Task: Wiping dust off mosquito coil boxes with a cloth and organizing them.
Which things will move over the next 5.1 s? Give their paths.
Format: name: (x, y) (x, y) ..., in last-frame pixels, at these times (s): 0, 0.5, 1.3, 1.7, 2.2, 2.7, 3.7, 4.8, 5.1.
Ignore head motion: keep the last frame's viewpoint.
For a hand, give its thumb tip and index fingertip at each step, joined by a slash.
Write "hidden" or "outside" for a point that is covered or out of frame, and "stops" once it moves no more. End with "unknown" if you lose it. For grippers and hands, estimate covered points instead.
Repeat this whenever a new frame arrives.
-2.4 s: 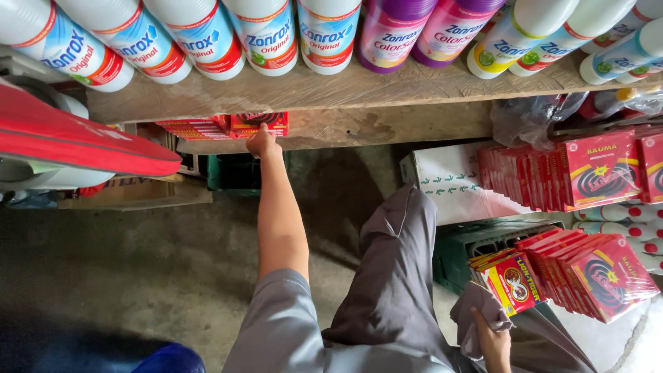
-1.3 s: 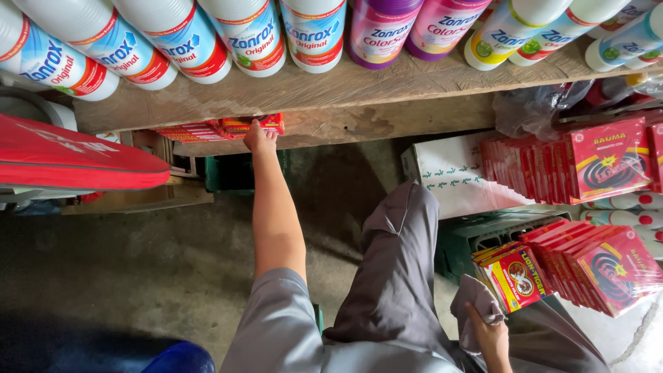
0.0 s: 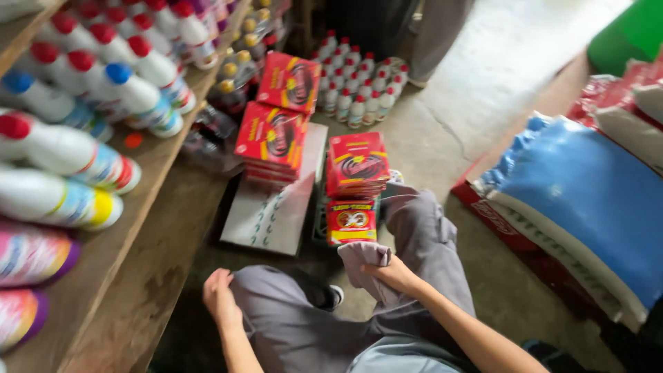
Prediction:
light purple cloth: (363, 264) (427, 247) (423, 239) (423, 238) (443, 222) (383, 250) (357, 261) (381, 221) (346, 249)
red Baoma mosquito coil box: (358, 161) (358, 161) (361, 152) (368, 171) (405, 235) (357, 235) (398, 243) (344, 218) (386, 237)
left hand: (224, 273)/(221, 269) (340, 173)/(321, 174) (338, 173)/(326, 184) (341, 190)/(332, 184) (345, 231)/(385, 227) (340, 264)/(362, 242) (342, 288)/(334, 256) (326, 249)/(336, 227) (320, 287)/(312, 249)
right hand: (364, 269)/(364, 260) (441, 236)/(424, 235) (444, 230)/(426, 230) (441, 229)/(422, 227) (424, 219)/(412, 214) (387, 287)/(377, 247) (358, 316)/(333, 264) (376, 257)/(372, 213) (347, 290)/(328, 246)

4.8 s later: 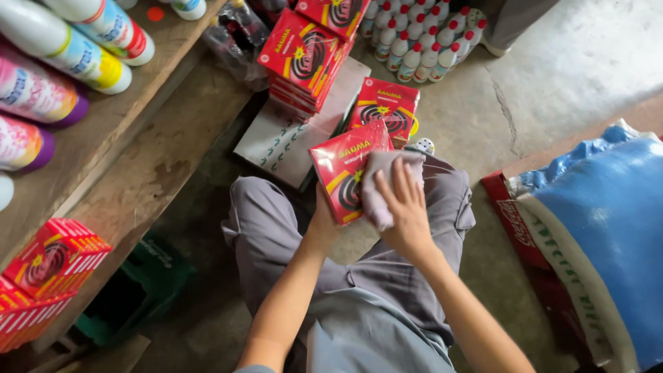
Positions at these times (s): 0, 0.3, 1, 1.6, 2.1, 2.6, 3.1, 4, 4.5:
light purple cloth: (387, 184) (343, 201) (315, 213) (321, 223) (328, 226) (356, 178) (355, 166) (328, 219) (395, 170)
red Baoma mosquito coil box: (352, 172) (385, 200) (354, 201) (353, 201) (324, 186) (319, 203) (343, 217) (308, 187) (356, 206)
left hand: (330, 198)/(346, 181) (312, 230)/(313, 193) (290, 240)/(288, 206) (297, 230)/(306, 207) (301, 229)/(309, 206) (319, 230)/(320, 197) (318, 201)/(342, 186) (309, 213)/(327, 185) (318, 195)/(356, 187)
right hand: (373, 218)/(380, 174) (333, 239)/(324, 192) (314, 261)/(295, 209) (313, 267)/(301, 217) (327, 267)/(315, 217) (355, 215)/(355, 169) (349, 206)/(344, 161) (329, 264)/(316, 214) (381, 186)/(403, 156)

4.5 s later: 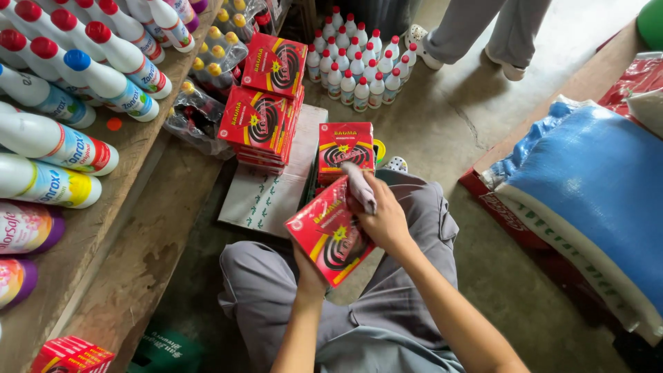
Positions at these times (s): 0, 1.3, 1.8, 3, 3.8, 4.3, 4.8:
light purple cloth: (359, 186) (339, 205) (330, 199) (347, 242) (378, 202) (397, 219) (422, 214)
red Baoma mosquito coil box: (334, 230) (297, 227) (349, 240) (338, 214) (334, 226) (354, 197) (262, 240)
left hand: (295, 228)/(331, 211) (301, 231)/(316, 205) (310, 229)/(331, 211) (288, 221)/(330, 207) (315, 231)/(332, 217) (329, 245)/(342, 213) (278, 258)/(277, 245)
right hand: (351, 205)/(363, 172) (342, 237)/(335, 193) (325, 230)/(315, 193) (351, 265)/(343, 239) (363, 207)/(367, 191) (380, 212)/(373, 210) (416, 217)/(412, 211)

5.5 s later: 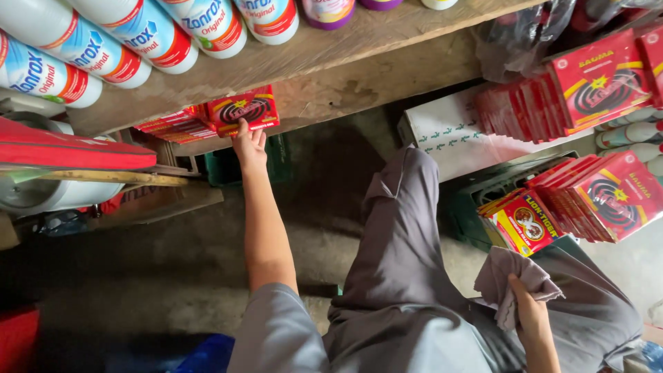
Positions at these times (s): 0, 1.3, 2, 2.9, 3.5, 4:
light purple cloth: (513, 282) (489, 281) (497, 285) (520, 289) (540, 319) (526, 311)
red Baoma mosquito coil box: (243, 110) (254, 112) (227, 114) stops
red Baoma mosquito coil box: (620, 195) (620, 195) (620, 195) (598, 237) (528, 293) (546, 286)
left hand: (240, 119)/(245, 116) (221, 120)/(233, 117) (476, 182)/(472, 181) (513, 205)/(509, 207) unknown
right hand: (512, 275)/(511, 268) (484, 278)/(487, 278) (501, 281)/(492, 272) (551, 300)/(527, 275) (527, 291)/(522, 274) (533, 295)/(526, 278)

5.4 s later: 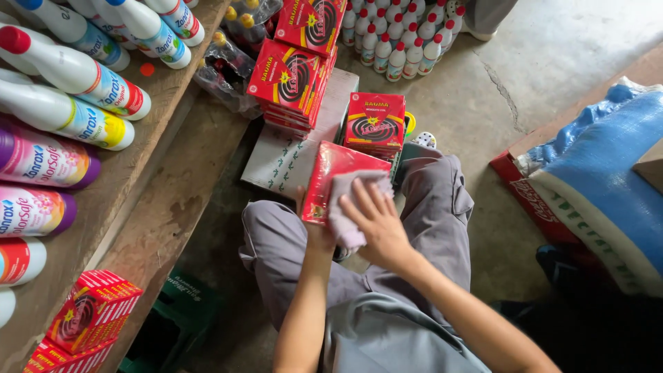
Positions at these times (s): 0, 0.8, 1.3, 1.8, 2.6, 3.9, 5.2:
light purple cloth: (355, 205) (340, 184) (386, 161) (422, 179) (371, 155) (335, 206) (385, 164)
red Baoma mosquito coil box: (342, 186) (375, 188) (353, 195) (369, 166) (343, 195) (365, 195) (353, 201)
left hand: (297, 191)/(328, 171) (323, 200)/(338, 180) (318, 195)/(344, 180) (321, 183)/(324, 159) (304, 197)/(336, 181) (315, 201)/(335, 185) (323, 208)/(350, 188)
right hand: (357, 241)/(345, 195) (341, 227)/(326, 178) (367, 169)/(385, 144) (393, 180)/(397, 164) (356, 191)/(366, 145) (338, 252)/(316, 198) (373, 169)/(383, 148)

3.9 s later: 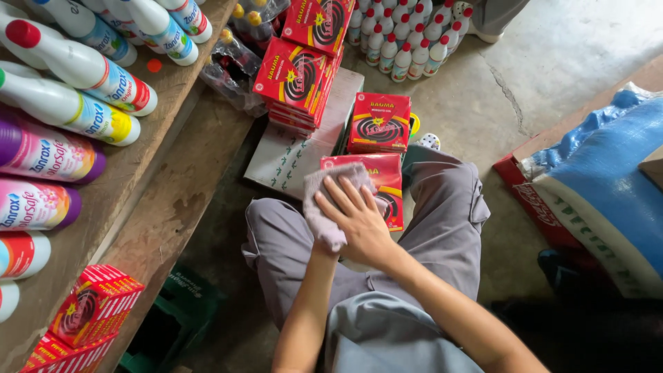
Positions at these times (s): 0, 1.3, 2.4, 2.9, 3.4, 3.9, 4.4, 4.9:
light purple cloth: (335, 202) (385, 161) (339, 205) (384, 168) (419, 187) (352, 184) (377, 149) (387, 172)
red Baoma mosquito coil box: (365, 193) (353, 198) (374, 188) (357, 203) (369, 170) (377, 175) (351, 186) (330, 172)
left hand: (314, 198)/(334, 183) (323, 204)/(350, 185) (335, 204)/(349, 191) (329, 205)/(352, 186) (338, 189)/(330, 179) (328, 195)/(357, 178) (327, 193)/(350, 182) (300, 189)/(315, 176)
right hand: (336, 248)/(316, 194) (374, 167)/(384, 146) (341, 246)/(330, 198) (369, 175)/(383, 146) (398, 190)/(397, 179) (340, 224)/(342, 180) (361, 157)/(372, 128) (375, 178)/(373, 166)

